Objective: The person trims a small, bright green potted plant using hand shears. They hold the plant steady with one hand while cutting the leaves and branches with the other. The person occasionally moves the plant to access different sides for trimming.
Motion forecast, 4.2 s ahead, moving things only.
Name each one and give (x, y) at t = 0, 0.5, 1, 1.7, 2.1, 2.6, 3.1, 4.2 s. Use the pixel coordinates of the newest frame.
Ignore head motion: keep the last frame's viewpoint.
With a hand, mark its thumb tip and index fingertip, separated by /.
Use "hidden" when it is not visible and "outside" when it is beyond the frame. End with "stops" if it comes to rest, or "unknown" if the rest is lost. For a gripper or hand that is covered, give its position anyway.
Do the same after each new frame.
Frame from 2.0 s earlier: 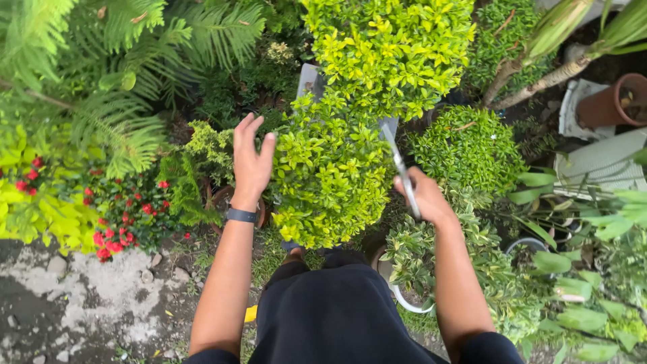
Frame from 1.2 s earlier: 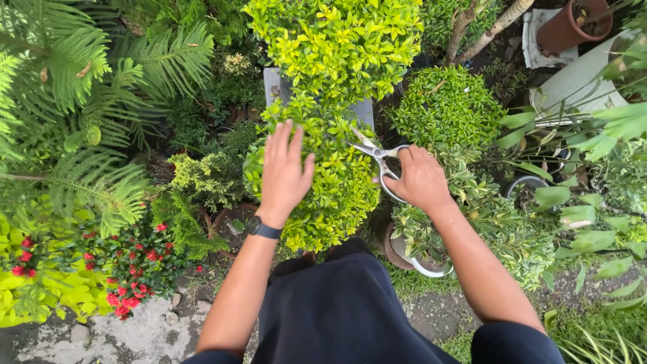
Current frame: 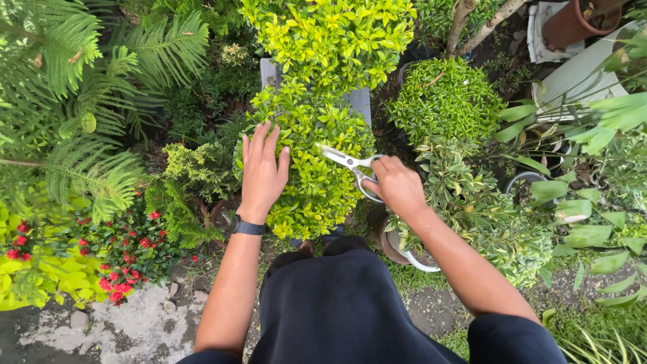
silver hand shears: (356, 166) (385, 182) (393, 182) (370, 207) (379, 218) (366, 208) (347, 204) (364, 211)
left hand: (285, 150)/(275, 128) (327, 167)/(320, 140) (310, 168)/(304, 144) (318, 183)/(325, 163) (311, 188)/(319, 167) (298, 214)/(300, 194) (285, 228)/(282, 209) (267, 209)/(267, 191)
right hand: (363, 185)/(375, 171) (378, 202)/(406, 182) (382, 200)/(409, 187) (379, 224)/(389, 202) (381, 236)/(399, 211) (376, 227)/(383, 210) (353, 221)/(365, 200) (361, 228)/(384, 205)

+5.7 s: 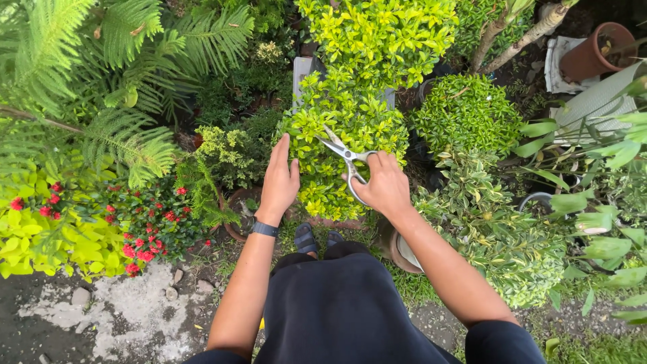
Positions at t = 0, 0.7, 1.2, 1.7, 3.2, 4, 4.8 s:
silver hand shears: (351, 158) (357, 147) (384, 143) (421, 172) (416, 151) (413, 137) (403, 118)
left hand: (295, 161)/(285, 134) (290, 163)/(280, 137) (288, 167)/(278, 140) (328, 162)/(326, 133) (371, 143)/(354, 112) stops
right hand: (345, 176)/(368, 162) (348, 161)/(374, 159) (372, 156)/(399, 164) (406, 186)/(433, 183) (404, 163)/(426, 169) (406, 153)/(423, 144) (405, 137)/(424, 120)

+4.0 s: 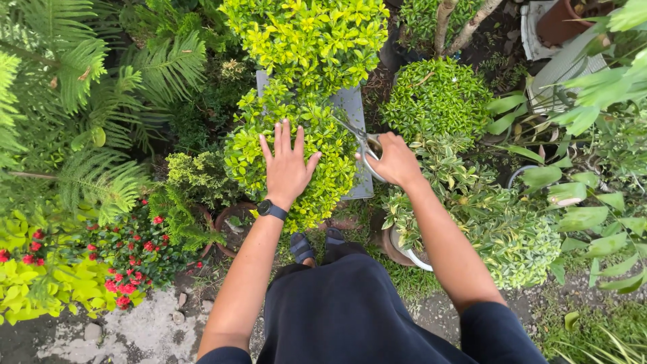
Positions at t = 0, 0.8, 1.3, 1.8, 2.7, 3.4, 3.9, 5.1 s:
silver hand shears: (363, 140) (348, 122) (388, 128) (372, 190) (358, 202) (353, 210) (350, 224) (360, 240)
left hand: (319, 153)/(298, 127) (320, 152)/(298, 126) (317, 152)/(295, 127) (318, 171)/(310, 142) (340, 185)/(342, 159) (339, 184)/(340, 158) (313, 176)/(314, 153) (263, 224)/(255, 212)
right hand: (358, 157)/(376, 144) (353, 142)/(370, 121) (378, 139)/(402, 146) (363, 190)/(374, 198) (357, 202)/(349, 212) (347, 212)/(343, 216) (342, 224)/(340, 233) (352, 249)/(351, 254)

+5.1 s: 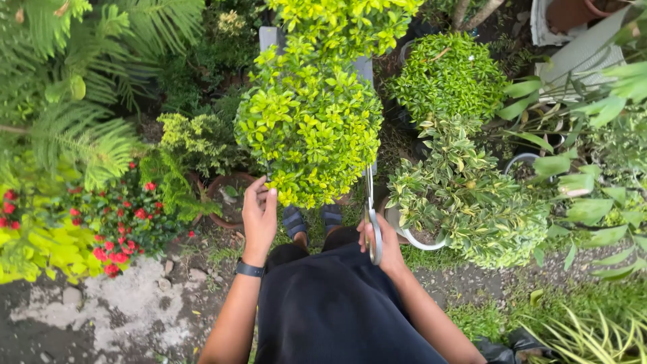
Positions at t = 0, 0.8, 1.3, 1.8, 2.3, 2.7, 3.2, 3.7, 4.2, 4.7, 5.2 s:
silver hand shears: (372, 214) (362, 201) (347, 190) (363, 185) (340, 186) (344, 186) (329, 187) (331, 187) (324, 189) (356, 190) (371, 196)
left hand: (274, 192)/(265, 178) (281, 208)/(269, 201) (304, 201)/(306, 199) (305, 208)/(298, 202) (291, 206)/(289, 201) (286, 189)/(271, 189) (292, 187)/(288, 185) (286, 186)/(269, 187) (282, 185)/(282, 184) (298, 189)/(289, 179) (316, 175)/(316, 169)
right hand: (365, 222)/(361, 228) (366, 209)/(380, 206) (352, 199)/(362, 192) (372, 193)/(376, 183) (345, 194)/(356, 191) (349, 193)/(359, 191) (324, 192)/(343, 190) (321, 188)/(340, 195) (313, 195)/(329, 195) (350, 195)/(357, 197) (372, 183)/(359, 204)

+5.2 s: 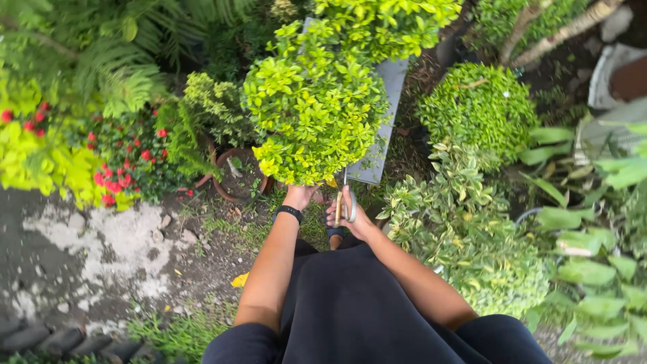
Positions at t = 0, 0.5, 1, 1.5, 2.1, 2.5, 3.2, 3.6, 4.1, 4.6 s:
silver hand shears: (346, 200) (362, 201) (359, 193) (372, 187) (388, 189) (416, 176) hidden hidden hidden hidden
small bright green potted shrub: (316, 113) (316, 113) (316, 113) (316, 113) (316, 113) (316, 113) (324, 106) (318, 118) (334, 141) (342, 135)
left hand: (305, 168)/(308, 162) (322, 181)/(331, 185) (324, 185)/(329, 194) (343, 199)/(347, 196) (320, 159)/(329, 156) (268, 140)/(271, 152) (290, 167)/(286, 167) (278, 176)/(274, 174) (295, 177)/(292, 172) (313, 187)/(312, 180)
right hand: (349, 187)/(333, 205) (363, 199)/(346, 204) (357, 189)/(345, 197) (367, 185)/(357, 188) (377, 189)/(373, 197) (399, 172)/(398, 177) (369, 115)/(359, 113) (364, 135)/(351, 131) (367, 175)/(355, 164) (378, 182)/(370, 169)

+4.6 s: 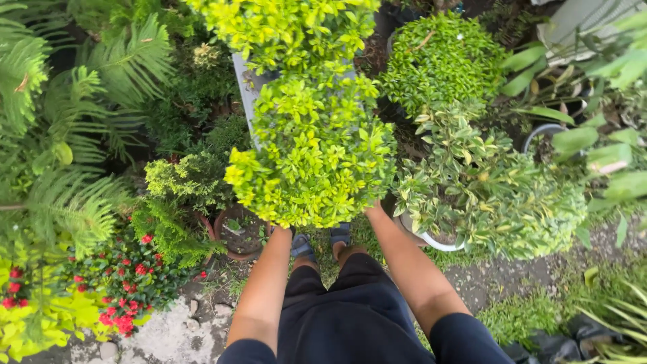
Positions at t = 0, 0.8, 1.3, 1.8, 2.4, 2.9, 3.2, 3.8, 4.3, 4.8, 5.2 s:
silver hand shears: hidden (380, 199) (375, 182) (374, 172) (358, 201) (314, 235) (326, 235) (325, 232) (288, 209) (294, 199) (312, 221)
small bright green potted shrub: (313, 154) (316, 123) stops
left hand: (312, 215)/(308, 208) (239, 173)/(235, 157) (260, 151)/(251, 136) (258, 150)/(252, 137) (223, 165)/(224, 150) (228, 151)/(236, 132) (204, 164)/(215, 147) (243, 181)/(241, 170) (225, 180)/(232, 169) (229, 190)/(238, 178) (227, 194)/(237, 183)
right hand: (369, 177)/(356, 169) (367, 210)/(381, 211) (362, 189)/(369, 202) (364, 181)/(376, 195) (351, 211)/(354, 209) (314, 243)/(307, 250) (326, 245)/(320, 251) (326, 238)/(329, 249) (287, 217)/(289, 222) (293, 207)/(297, 212) (309, 228)/(322, 230)

